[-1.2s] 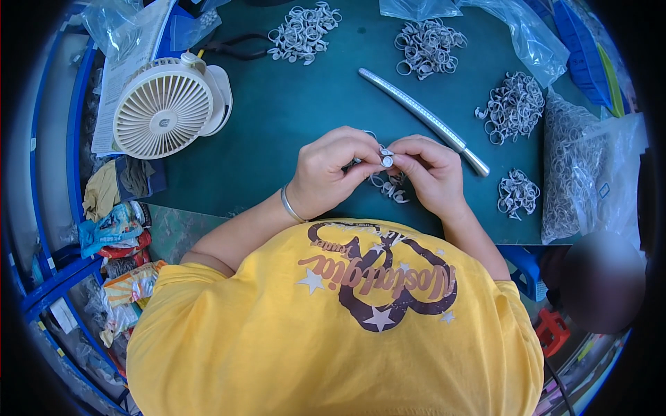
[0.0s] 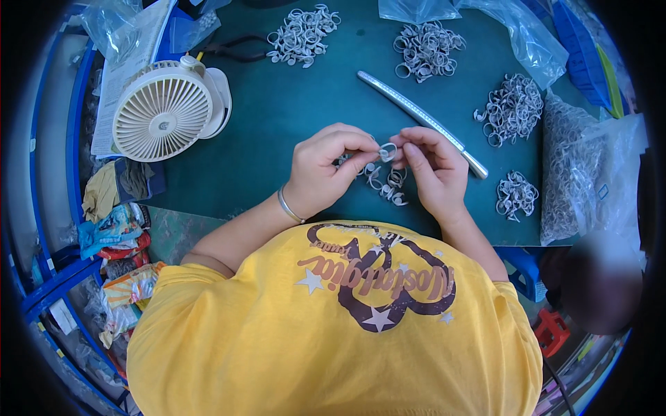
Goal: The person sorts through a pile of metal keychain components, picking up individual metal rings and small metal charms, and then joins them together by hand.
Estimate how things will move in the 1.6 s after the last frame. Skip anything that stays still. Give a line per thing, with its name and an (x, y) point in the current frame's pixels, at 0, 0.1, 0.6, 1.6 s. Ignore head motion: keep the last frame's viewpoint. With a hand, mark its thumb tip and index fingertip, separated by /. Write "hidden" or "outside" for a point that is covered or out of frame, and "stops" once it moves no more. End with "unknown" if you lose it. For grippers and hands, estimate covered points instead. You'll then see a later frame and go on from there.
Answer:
silver metal ring with round charm: (387, 152) (388, 155) (428, 100) hidden
left hand: (372, 156)/(373, 146) (372, 156)/(375, 146) (354, 149)/(364, 150) (379, 167)/(373, 154)
right hand: (404, 148)/(398, 138) (412, 142)/(399, 134) (435, 98)/(433, 91) (408, 180)/(409, 167)

